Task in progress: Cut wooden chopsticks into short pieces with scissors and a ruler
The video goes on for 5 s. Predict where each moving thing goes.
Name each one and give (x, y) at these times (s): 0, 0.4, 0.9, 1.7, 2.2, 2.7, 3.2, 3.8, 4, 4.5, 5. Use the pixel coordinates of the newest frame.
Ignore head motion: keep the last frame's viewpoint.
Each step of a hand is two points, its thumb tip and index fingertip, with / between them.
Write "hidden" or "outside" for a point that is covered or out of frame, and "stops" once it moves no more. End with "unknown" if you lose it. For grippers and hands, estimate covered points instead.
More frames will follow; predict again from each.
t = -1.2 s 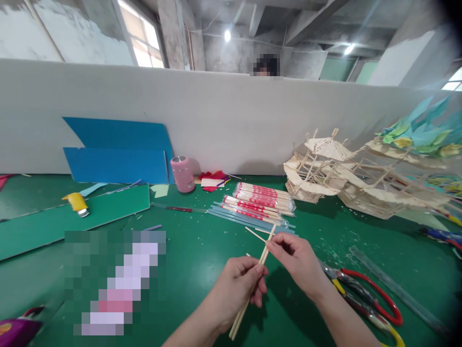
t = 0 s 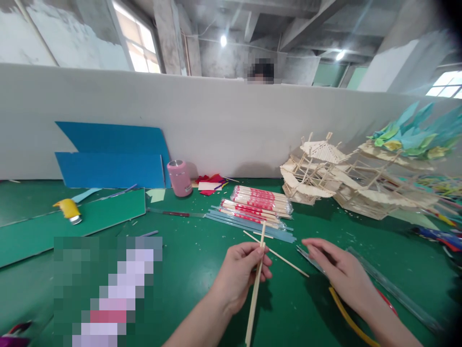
red and yellow scissors: (345, 299) (345, 291) (352, 289) (307, 278) (307, 279) (305, 282) (297, 288) (296, 291) (309, 286) (306, 290) (287, 295)
wooden chopstick: (256, 281) (251, 271) (251, 270) (254, 274) (261, 262) (262, 262) (254, 266) (250, 274) (257, 271) (250, 267) (236, 269)
wooden chopstick: (254, 295) (250, 284) (248, 284) (244, 289) hidden hidden hidden (223, 310) hidden hidden hidden
left hand: (267, 247)/(269, 252) (257, 237)/(259, 239) (258, 240)/(262, 244) (270, 255)/(274, 263) (270, 258)/(275, 269) (271, 263)/(277, 270) (267, 257)/(268, 270) (265, 263)/(263, 277) (260, 276)/(256, 291) (266, 259)/(272, 257) (255, 267)/(263, 258)
right hand: (311, 252)/(304, 246) (374, 320)/(353, 285) (358, 307)/(349, 285) (309, 301)/(302, 256) (312, 302)/(303, 256) (309, 304)/(300, 261) (311, 318)/(294, 297) (307, 321)/(294, 304) (320, 313)/(301, 293) (305, 319)/(287, 284) (284, 331)/(278, 303)

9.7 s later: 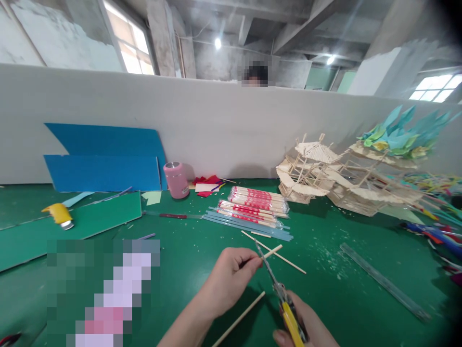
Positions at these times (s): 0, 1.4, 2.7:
red and yellow scissors: hidden (267, 284) (295, 287)
wooden chopstick: (244, 269) (259, 261) (280, 287)
left hand: (262, 258)/(261, 280) (266, 255)/(274, 267) (303, 279)/(315, 290)

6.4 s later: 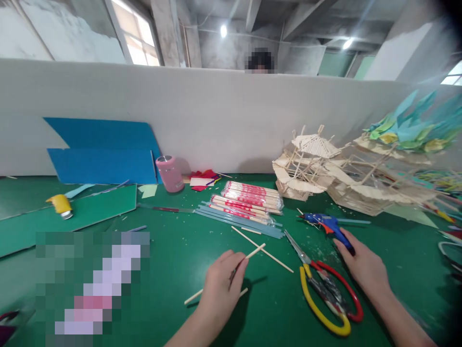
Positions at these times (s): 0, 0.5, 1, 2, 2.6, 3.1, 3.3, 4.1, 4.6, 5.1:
wooden chopstick: (227, 273) (222, 281) (217, 279) (213, 277) (203, 264) (193, 248) (198, 244) (202, 257) (187, 275) (191, 273)
short thin wooden stick: (302, 214) (302, 214) (302, 214) (315, 233) (310, 236) (234, 240) (220, 256) stops
left hand: (246, 262)/(250, 272) (242, 269)/(248, 277) (237, 266)/(242, 274) (232, 269)/(238, 270) (223, 253)/(228, 255) (212, 236)/(218, 238) (218, 233)/(224, 234) (228, 260)/(230, 272) (221, 281)/(225, 294) (225, 280)/(226, 296)
right hand: (338, 241)/(341, 229) (347, 246)/(350, 237) (351, 246)/(353, 238) (324, 233)/(317, 229) (310, 223)/(307, 222) (254, 233)/(258, 235) (246, 238)/(250, 233) (242, 261)/(242, 267) (236, 274)/(234, 296) (239, 274)/(235, 298)

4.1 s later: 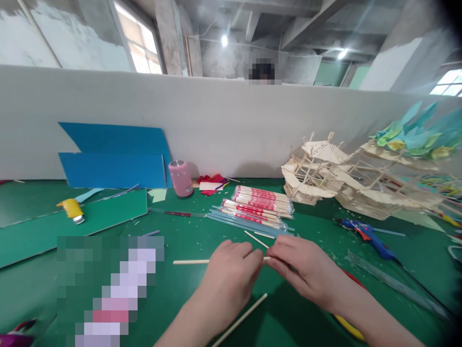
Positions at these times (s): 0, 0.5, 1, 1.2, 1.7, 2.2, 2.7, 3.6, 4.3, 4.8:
red and yellow scissors: (346, 301) (346, 301) (346, 301) (346, 301) (346, 301) (346, 301) (337, 288) hidden (293, 292) (291, 296)
wooden chopstick: (230, 260) (225, 274) (227, 273) (226, 272) (219, 264) (218, 267) (216, 266) (221, 260) (224, 264) (221, 261)
short chopstick piece: hidden hidden hidden hidden (286, 248) (271, 283) (267, 289) stops
left hand: (256, 263)/(257, 275) (258, 283)/(261, 296) (261, 281)/(262, 298) (262, 280)/(264, 296) (253, 262)/(259, 274) (255, 255)/(257, 272) (254, 252)/(254, 268) (258, 249)/(264, 255) (258, 256)/(263, 270) (257, 256)/(258, 271)
right hand: (271, 263)/(269, 270) (275, 275)/(273, 297) (276, 275)/(273, 299) (274, 272)/(270, 297) (287, 246)/(280, 262) (276, 282)/(271, 291) (347, 287)/(343, 283) unknown

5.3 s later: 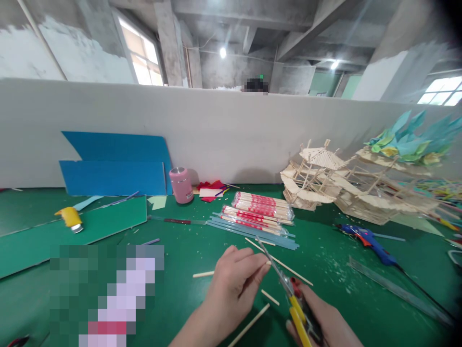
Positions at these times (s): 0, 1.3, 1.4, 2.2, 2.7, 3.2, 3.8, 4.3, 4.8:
red and yellow scissors: (296, 304) (337, 289) (350, 300) stops
wooden chopstick: (231, 269) (223, 291) (223, 294) (231, 296) (219, 302) (219, 302) (219, 302) hidden hidden
wooden chopstick: (246, 329) (246, 329) (246, 329) (246, 329) (239, 344) (248, 325) (262, 287) (264, 283) (261, 289)
wooden chopstick: (279, 261) (279, 261) (279, 261) (278, 262) outside (265, 307) (267, 272) (267, 279) (265, 284)
left hand: (264, 267)/(271, 275) (252, 280)/(253, 288) (252, 281)/(254, 288) (235, 286)/(235, 290) (251, 335)/(247, 333) (260, 303)/(258, 308) (269, 269)/(268, 273) (270, 295)/(270, 315) (268, 309)/(266, 319)
right hand: (291, 324)/(287, 300) (320, 277)/(317, 266) (301, 273)/(293, 265) (297, 265)/(289, 264) (277, 321)/(276, 330) (280, 289)/(274, 292) (268, 256)/(261, 270) (262, 289)/(263, 299) (257, 300)/(257, 306)

